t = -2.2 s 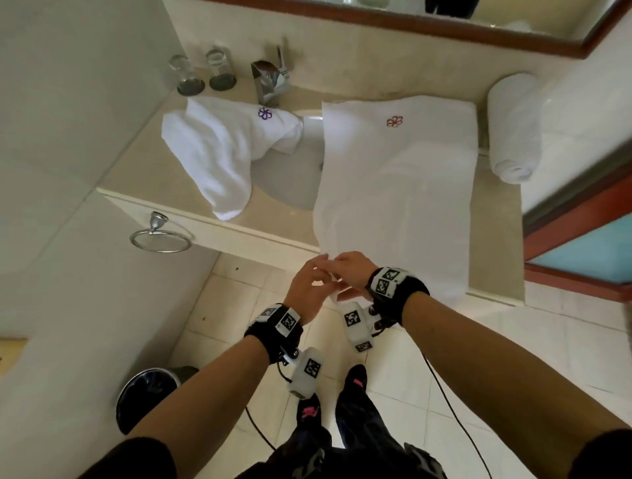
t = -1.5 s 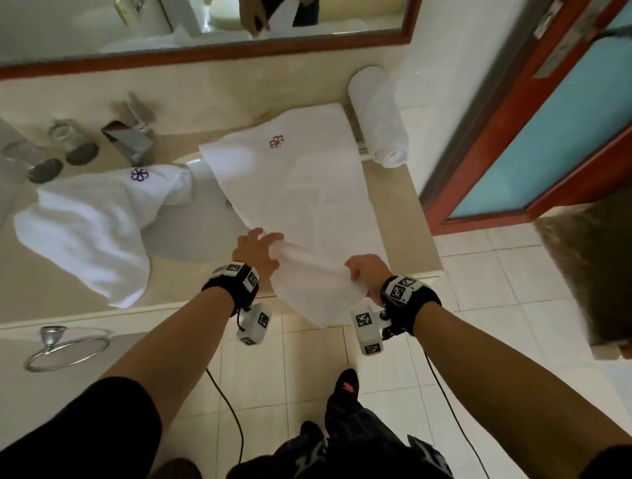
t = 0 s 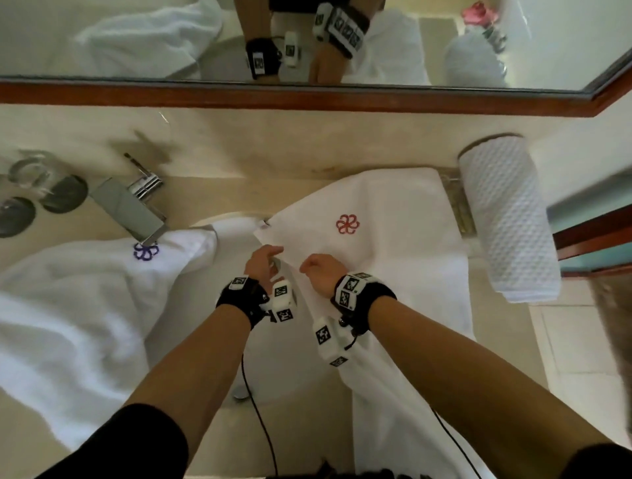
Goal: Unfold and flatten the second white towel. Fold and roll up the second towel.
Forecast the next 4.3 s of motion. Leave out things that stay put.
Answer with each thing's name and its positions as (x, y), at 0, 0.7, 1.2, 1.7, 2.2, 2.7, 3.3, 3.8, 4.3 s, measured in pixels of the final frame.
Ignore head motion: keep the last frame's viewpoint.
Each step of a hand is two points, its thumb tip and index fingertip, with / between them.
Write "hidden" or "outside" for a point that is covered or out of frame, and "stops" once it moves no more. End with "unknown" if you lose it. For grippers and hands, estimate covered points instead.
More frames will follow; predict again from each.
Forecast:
white towel with red flower emblem: (405, 281) (402, 328) (404, 343) (401, 312) (394, 306) (392, 319) (389, 326) (397, 321) (403, 307)
left hand: (283, 254)/(286, 255) (331, 204)/(337, 206) (351, 202)/(359, 176) (321, 168)/(318, 163) (346, 184)/(338, 197) (353, 208)/(340, 204) (345, 202)/(337, 197) (346, 196)/(340, 201) (341, 175)/(341, 176)
right hand: (304, 268)/(298, 273) (314, 222)/(330, 192) (406, 190)/(389, 188) (432, 166)/(414, 179) (423, 159)/(416, 165) (419, 199)/(425, 212) (413, 278)/(405, 284) (435, 269)/(444, 257) (416, 189)/(411, 181)

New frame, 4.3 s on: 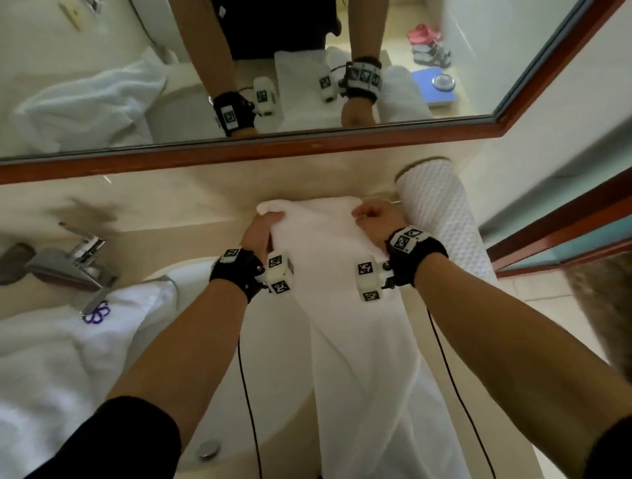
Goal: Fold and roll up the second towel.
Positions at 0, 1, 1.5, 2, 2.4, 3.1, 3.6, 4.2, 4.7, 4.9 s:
white towel with red flower emblem: (360, 336) (359, 324) (360, 350) (358, 364) (366, 388) (356, 398) (359, 402) (351, 403) (353, 409) (354, 417)
left hand: (284, 213)/(287, 213) (263, 183)/(265, 183) (309, 300)/(296, 300) (328, 365)/(300, 354) (330, 443)/(317, 435) (299, 461)/(293, 457) (306, 478)/(303, 476) outside outside outside
right hand: (358, 217)/(352, 211) (386, 197)/(392, 190) (376, 248)/(377, 232) (405, 362)/(410, 354) outside outside outside/(402, 461) outside (384, 465)/(392, 426) (379, 457)/(383, 455)

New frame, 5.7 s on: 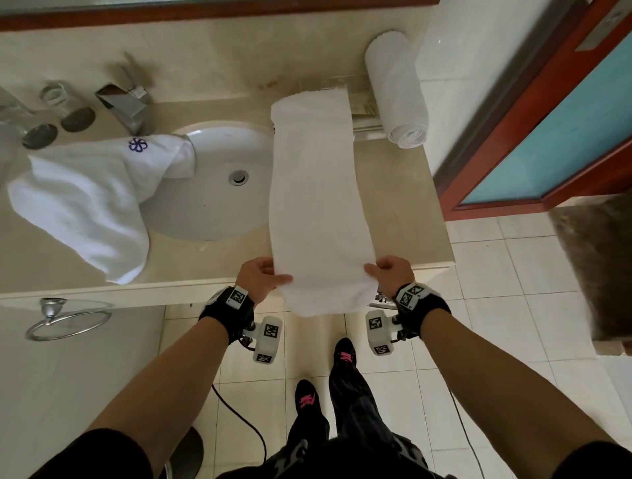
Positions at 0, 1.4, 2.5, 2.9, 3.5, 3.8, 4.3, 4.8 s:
white towel with red flower emblem: (317, 205) (307, 230) (314, 184) (311, 183) (307, 191) (306, 201) (301, 212) (302, 214)
left hand: (290, 279)/(282, 265) (289, 276)/(286, 281) (293, 215)/(269, 201) (291, 225)/(280, 207) (254, 235)/(261, 228) (255, 250)/(255, 246) (256, 271)/(253, 267) (246, 273)/(254, 270)
right hand: (363, 267)/(372, 272) (342, 275)/(343, 278) (347, 184)/(343, 173) (347, 182)/(338, 176) (349, 232)/(350, 214) (358, 253)/(348, 238) (366, 261)/(361, 256) (360, 254)/(362, 264)

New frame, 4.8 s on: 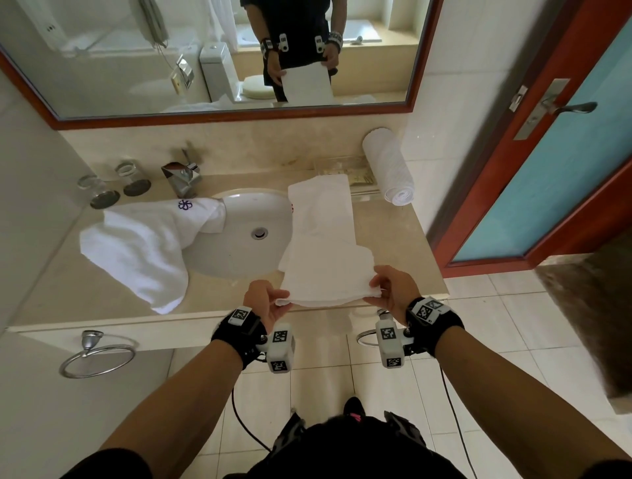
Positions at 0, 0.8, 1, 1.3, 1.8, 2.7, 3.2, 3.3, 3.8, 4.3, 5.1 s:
white towel with red flower emblem: (324, 245) (324, 237) (325, 239) (326, 234) (318, 102) (312, 241) (312, 259) (310, 257) (307, 252) (279, 136) (291, 255)
left hand: (277, 294)/(284, 291) (297, 280)/(297, 279) (297, 267)/(285, 285) (292, 233)/(295, 235) (267, 2)/(272, 3) (276, 245)/(279, 247) (278, 272)/(280, 279) (274, 268)/(278, 275) (272, 248)/(271, 254) (229, 85)/(238, 92) (270, 301)/(269, 307)
right hand: (370, 276)/(372, 283) (367, 268)/(368, 271) (367, 262)/(371, 273) (363, 231)/(360, 236) (361, 3)/(356, 8) (354, 240)/(352, 247) (353, 263)/(352, 266) (349, 257)/(348, 263) (332, 245)/(340, 254) (334, 75)/(330, 81) (336, 283)/(340, 288)

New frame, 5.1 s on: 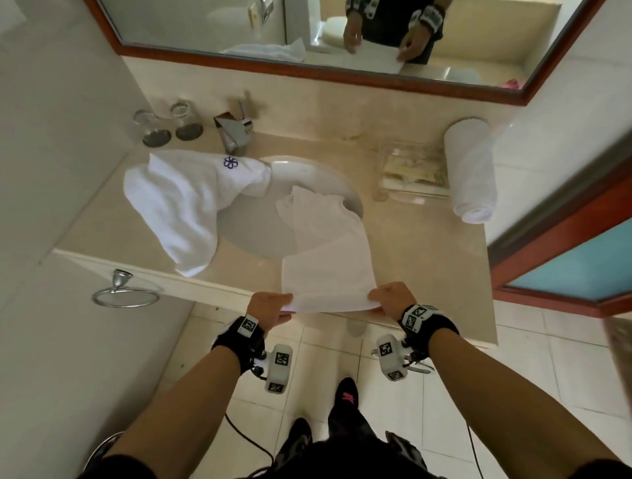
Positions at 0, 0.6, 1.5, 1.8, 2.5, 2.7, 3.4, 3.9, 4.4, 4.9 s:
white towel with red flower emblem: (326, 252) (331, 261) (332, 262) (331, 261) (333, 257) (332, 257) (331, 258) (323, 265) (319, 261) (316, 262)
left hand: (292, 297)/(289, 301) (299, 315)/(291, 319) (304, 320)/(298, 323) (302, 317)/(296, 320) (323, 346)/(336, 330) (314, 341)/(329, 320) (327, 325)/(326, 318) (327, 330)/(328, 315) (327, 322)/(323, 320) (316, 328)/(314, 322)
right hand: (368, 296)/(370, 304) (374, 308)/(384, 310) (380, 312)/(392, 290) (382, 329)/(370, 323) (373, 323)/(356, 316) (371, 326)/(358, 318) (347, 314)/(349, 307) (350, 326)/(348, 325) (346, 319)/(339, 309) (350, 319)/(340, 305)

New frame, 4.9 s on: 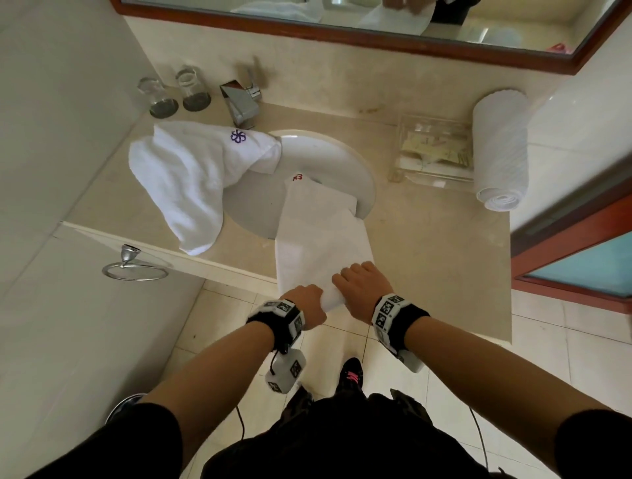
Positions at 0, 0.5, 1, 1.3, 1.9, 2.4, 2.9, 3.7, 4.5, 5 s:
white towel with red flower emblem: (322, 247) (321, 248) (322, 257) (322, 256) (321, 258) (316, 264) (309, 267) (329, 247) (484, 98) (397, 237)
left hand: (319, 314)/(318, 308) (319, 305)/(318, 302) (324, 312)/(323, 306) (333, 312)/(330, 294) (322, 315)/(322, 298) (320, 319)/(320, 299) (310, 322)/(311, 301) (309, 251)/(313, 229) (454, 100)/(473, 56) (373, 311)/(382, 289)
right hand: (354, 307)/(345, 293) (347, 303)/(337, 286) (350, 309)/(341, 296) (346, 311)/(347, 304) (353, 309)/(346, 296) (346, 315)/(338, 300) (338, 315)/(324, 296) (344, 252)/(341, 237) (507, 108)/(514, 71) (410, 316)/(408, 295)

